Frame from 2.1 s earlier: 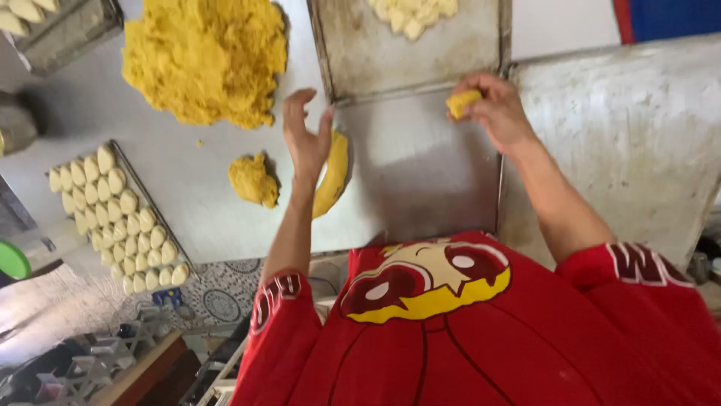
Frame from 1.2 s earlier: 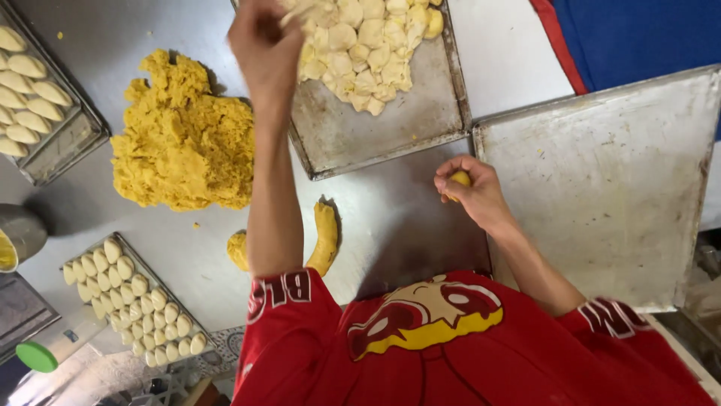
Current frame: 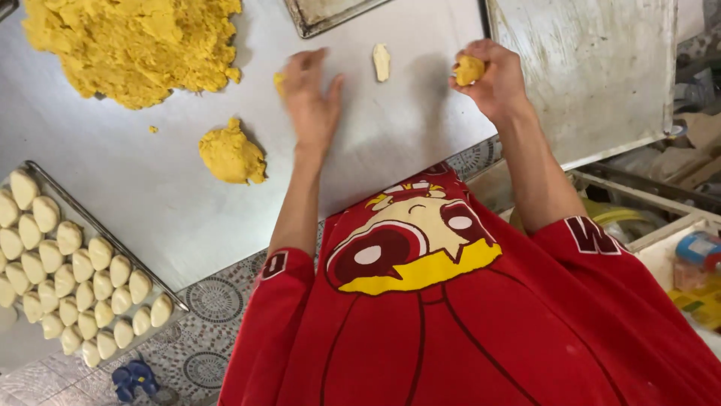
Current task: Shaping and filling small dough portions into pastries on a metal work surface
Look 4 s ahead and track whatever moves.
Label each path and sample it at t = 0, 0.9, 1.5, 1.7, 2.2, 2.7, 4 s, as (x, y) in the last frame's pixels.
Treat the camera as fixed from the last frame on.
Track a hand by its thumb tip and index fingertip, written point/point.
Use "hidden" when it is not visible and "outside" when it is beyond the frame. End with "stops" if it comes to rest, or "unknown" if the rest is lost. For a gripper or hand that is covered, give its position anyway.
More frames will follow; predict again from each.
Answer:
yellow filling log: (284, 85) (308, 119) stops
yellow filling portion: (469, 70) (435, 120) (379, 131) (383, 127) (383, 111) (404, 112) hidden
pale pastry dough piece: (381, 62) (393, 119) (369, 116) (378, 111) (379, 95) (393, 103) (411, 108)
left hand: (340, 77)/(326, 50) (402, 124)/(396, 120) (381, 137)/(374, 118) (382, 125)/(375, 112) (370, 107)/(369, 89) (390, 88)/(406, 76) (416, 115)/(406, 114)
right hand: (472, 53)/(477, 51) (398, 139)/(405, 108) (385, 143)/(378, 103) (383, 127)/(380, 105) (378, 114)/(378, 82) (405, 109)/(406, 88) (416, 110)/(413, 106)

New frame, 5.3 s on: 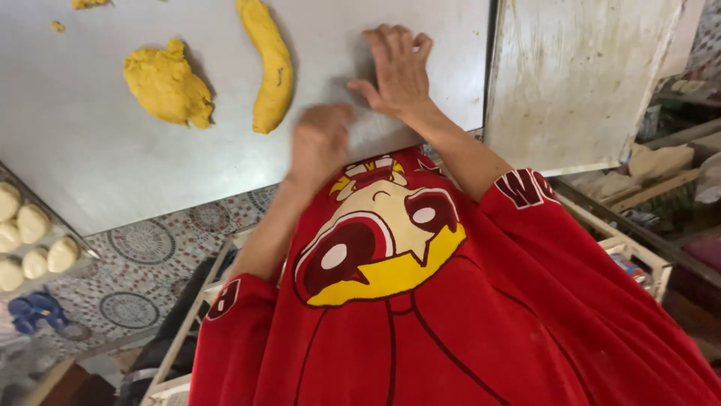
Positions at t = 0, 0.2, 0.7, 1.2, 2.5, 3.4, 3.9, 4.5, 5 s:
yellow filling log: (275, 63) (275, 63) (318, 58) (304, 77) (297, 74) stops
pale pastry dough piece: (394, 99) (394, 101) outside hidden outside stops
yellow filling portion: hidden hidden hidden hidden outside outside (407, 91) (417, 99) (430, 78)
pale pastry dough piece: hidden hidden hidden hidden hidden outside (356, 83) (379, 100) (378, 77)
left hand: (332, 130)/(347, 115) (267, 41)/(231, 31) (380, 51)/(354, 1) (344, 82)/(347, 56) outside outside (351, 73)/(353, 73) (384, 109)/(380, 104) (368, 63)/(378, 81)
right hand: (354, 82)/(372, 35) (382, 89)/(394, 57) outside unknown

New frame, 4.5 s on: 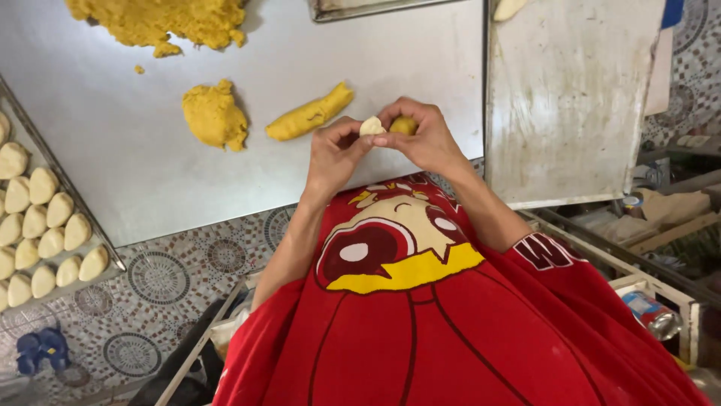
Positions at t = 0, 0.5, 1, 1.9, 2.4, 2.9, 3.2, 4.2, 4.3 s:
yellow filling portion: (403, 126) (416, 113) (378, 116) (394, 115) (382, 112) (379, 120) hidden hidden hidden
pale pastry dough piece: (372, 127) (374, 117) (369, 101) (394, 101) (381, 109) (384, 120) (417, 144) (393, 132) (391, 130)
left hand: (377, 136)/(373, 132) (366, 104)/(376, 120) (374, 117)/(373, 100) (382, 116)/(375, 84) (367, 70)/(388, 72) (398, 101)/(402, 98) (446, 164)/(453, 96) (335, 154)/(332, 141) (342, 159)/(347, 144)
right hand: (370, 138)/(379, 119) (402, 128)/(412, 92) (379, 138)/(384, 90) (390, 117)/(396, 91) (372, 127)/(382, 86) (393, 127)/(398, 110) (424, 134)/(428, 127) (350, 110)/(364, 77) (349, 101)/(363, 70)

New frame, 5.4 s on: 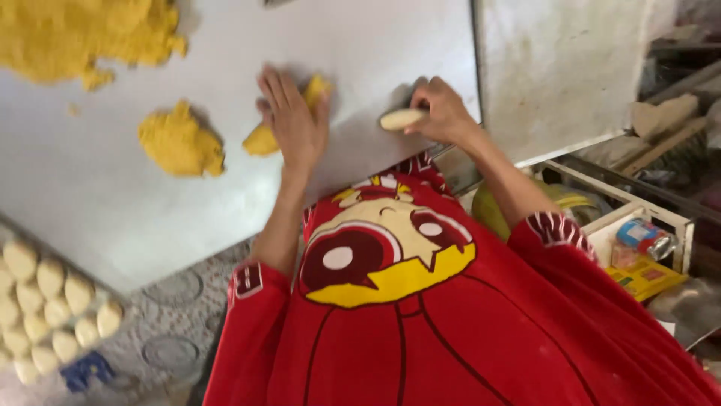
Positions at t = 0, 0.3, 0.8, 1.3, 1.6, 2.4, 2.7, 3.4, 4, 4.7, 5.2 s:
yellow filling log: (287, 117) (293, 136) (296, 125) (289, 126) (289, 129) (283, 131) stops
pale pastry dough piece: (402, 118) outside outside outside stops
yellow filling portion: hidden hidden hidden (327, 105) (397, 42) (487, 3) (466, 42) (429, 51) (383, 126) (406, 106) (382, 128)
pale pastry dough piece: hidden hidden hidden hidden hidden hidden hidden (364, 33) (349, 144) (361, 110) (382, 111)
left hand: (327, 98)/(282, 71) (354, 136)/(325, 100) (330, 112)/(323, 92) (326, 120)/(314, 106) (343, 109)/(316, 79) outside outside (344, 28)/(336, 8) (357, 158)/(342, 133) (353, 110)/(356, 110) (375, 124)/(369, 108)
right hand: (409, 127)/(417, 106) outside outside (312, 125)/(308, 102) (385, 63)/(380, 42) (459, 8)/outside (442, 56)/(447, 45) (382, 60)/(386, 33) (340, 142)/(348, 128) (391, 127)/(400, 80) (376, 139)/(377, 103)

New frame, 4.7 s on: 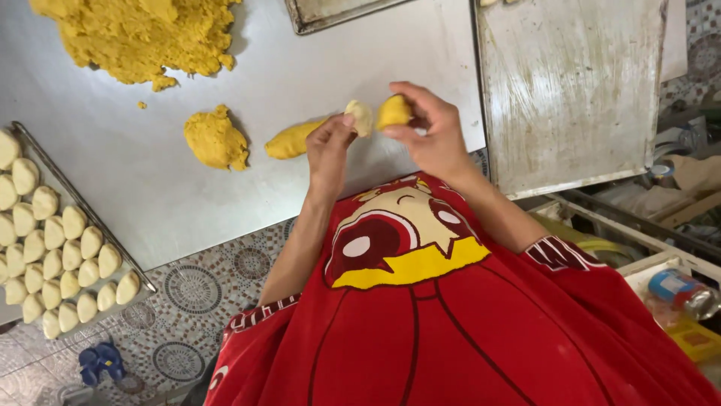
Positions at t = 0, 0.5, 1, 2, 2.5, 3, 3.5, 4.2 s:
yellow filling portion: (393, 112) (367, 127) (382, 118) (370, 122) (424, 126) hidden hidden hidden
pale pastry dough piece: (358, 117) (368, 111) (383, 107) (366, 120) (425, 126) (401, 114) (388, 125) hidden
left hand: (351, 116)/(354, 118) (362, 123)/(356, 108) (368, 125)/(357, 86) (365, 104)/(375, 104) (444, 116)/(449, 96) (402, 127)/(391, 122) (331, 160)/(342, 149) (360, 177)/(379, 165)
right hand: (379, 130)/(387, 88) (361, 135)/(364, 104) (380, 115)/(382, 90) (389, 129)/(388, 113) (425, 123)/(429, 114) (399, 114)/(405, 109) (349, 105)/(360, 70) (368, 115)/(377, 72)

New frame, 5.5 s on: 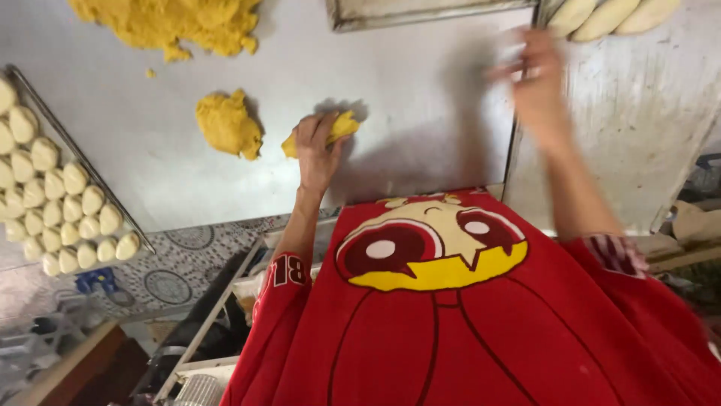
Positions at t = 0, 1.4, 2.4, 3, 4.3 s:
yellow filling portion: hidden (542, 105) (374, 187) (412, 184) hidden
pale pastry dough piece: hidden outside (340, 179) (407, 169) (423, 202)
left hand: (348, 137)/(335, 116) outside (341, 177)/(343, 174) (409, 183)/(408, 164) (422, 215)/(445, 170)
right hand: (491, 74)/(510, 43) (513, 104)/(529, 102) (342, 190)/(351, 175) (406, 183)/(406, 153) (420, 208)/(435, 180)

